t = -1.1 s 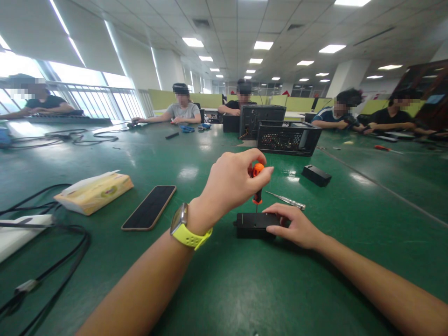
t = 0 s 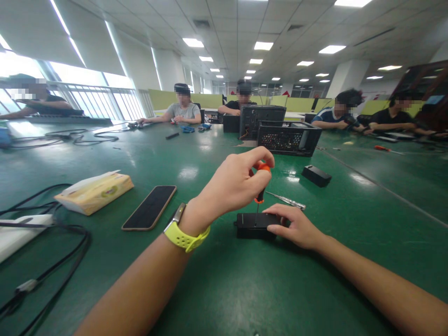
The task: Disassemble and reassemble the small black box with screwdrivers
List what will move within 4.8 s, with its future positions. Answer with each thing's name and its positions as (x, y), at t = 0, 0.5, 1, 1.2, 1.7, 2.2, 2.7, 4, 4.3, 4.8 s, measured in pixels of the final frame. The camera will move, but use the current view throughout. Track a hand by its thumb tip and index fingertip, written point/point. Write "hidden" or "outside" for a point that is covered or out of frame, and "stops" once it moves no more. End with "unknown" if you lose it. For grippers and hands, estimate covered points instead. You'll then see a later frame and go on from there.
left hand: (264, 175)/(273, 172) (272, 179)/(274, 167) (263, 181)/(273, 171) (272, 180)/(274, 175) (267, 177)/(277, 162) (263, 178)/(285, 170) (280, 179)/(278, 171) (265, 177)/(276, 175) (280, 180)/(272, 172) (267, 179)/(272, 161)

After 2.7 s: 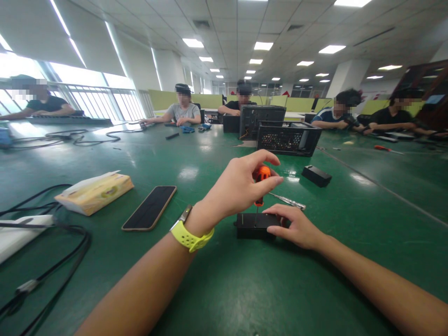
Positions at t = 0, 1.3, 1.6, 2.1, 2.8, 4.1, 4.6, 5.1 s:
left hand: (280, 179)/(279, 171) (265, 177)/(276, 175) (280, 180)/(272, 172) (268, 179)/(272, 161) (262, 178)/(274, 163) (263, 178)/(275, 166) (260, 175)/(271, 169) (269, 173)/(281, 163)

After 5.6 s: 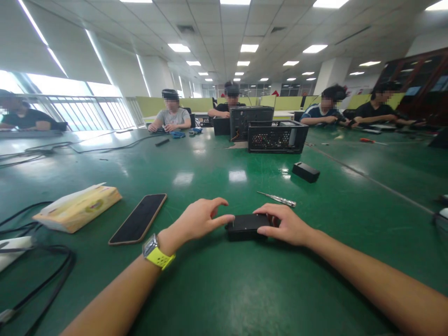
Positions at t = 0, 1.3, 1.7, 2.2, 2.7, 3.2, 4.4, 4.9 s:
small black box: (250, 227) (246, 229) (245, 230) (245, 231) (242, 233) (242, 231) stops
clear tester screwdriver: (279, 199) (286, 195) (290, 199) (285, 203) (279, 208) (283, 203) (279, 205) (280, 212)
left hand: (233, 217)/(230, 208) (234, 236)/(232, 221) stops
right hand: (259, 233)/(254, 218) (289, 183)/(290, 187) (297, 180)/(299, 187) (288, 187)/(293, 192) (282, 189)/(291, 196) (287, 184)/(295, 194) (285, 187)/(289, 197) (277, 200)/(290, 211)

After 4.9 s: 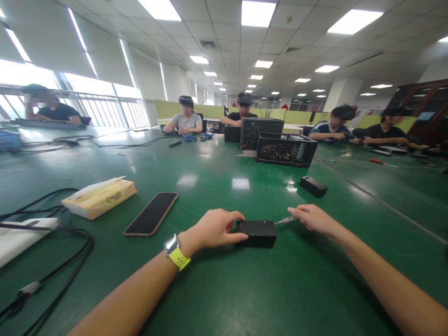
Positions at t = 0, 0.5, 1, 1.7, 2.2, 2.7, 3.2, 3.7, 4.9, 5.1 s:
small black box: (255, 232) (254, 234) (255, 234) (253, 234) (255, 231) (254, 233) (351, 193) (376, 222) stops
clear tester screwdriver: (290, 219) (286, 222) (289, 214) (289, 223) (288, 233) stops
left hand: (246, 238)/(243, 224) (246, 238)/(241, 226) (247, 239)/(241, 227) (247, 240)/(240, 226) (247, 239)/(240, 225) (247, 236)/(242, 223) (238, 220)/(233, 213) (238, 224)/(234, 220) (239, 227)/(235, 223) (239, 227)/(235, 223)
right hand: (287, 208)/(298, 220) (284, 212)/(295, 224) (292, 203)/(304, 215) (271, 232)/(266, 210) (258, 243)/(257, 225) (248, 244)/(248, 229) (351, 189)/(360, 196) (364, 210)/(378, 218) (363, 204)/(367, 207) (363, 204)/(366, 205)

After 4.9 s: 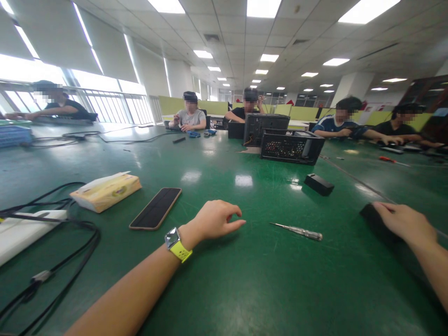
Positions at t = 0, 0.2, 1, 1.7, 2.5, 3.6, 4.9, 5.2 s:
small black box: (319, 184) (319, 184) (319, 184) (316, 185) (262, 228) (258, 229) (259, 240) (260, 239)
left hand: (243, 223)/(239, 219) (243, 224)/(239, 220) (242, 225)/(238, 221) (242, 225)/(239, 216) (254, 234)/(251, 220) (254, 237)/(251, 209) (252, 249)/(248, 227) (252, 248)/(247, 227)
right hand: (374, 204)/(377, 206) (374, 204)/(376, 205) (320, 195)/(330, 184) (319, 184)/(326, 178) (263, 243)/(261, 219) (280, 225)/(268, 219) (282, 212)/(279, 207) (289, 208)/(290, 208)

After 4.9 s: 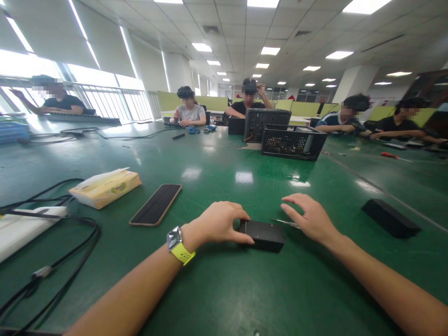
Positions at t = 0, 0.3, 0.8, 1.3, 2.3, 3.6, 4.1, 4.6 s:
orange and black screwdriver: hidden hidden hidden hidden hidden hidden (197, 199) (212, 189)
clear tester screwdriver: (293, 224) (293, 224) (294, 225) hidden hidden (293, 224) (292, 227) (294, 242)
left hand: (254, 245)/(250, 223) (254, 244)/(249, 223) (254, 245)/(250, 223) (263, 239)/(265, 216) (282, 247)/(272, 246) (264, 227)/(257, 227) (205, 173)/(204, 178) (223, 186)/(221, 181)
right hand: (285, 208)/(282, 203) (291, 204)/(293, 204) (286, 224)/(288, 229) (285, 224)/(299, 238) (284, 260)/(287, 242) (286, 227)/(288, 229) (277, 233)/(277, 218) (284, 263)/(273, 228)

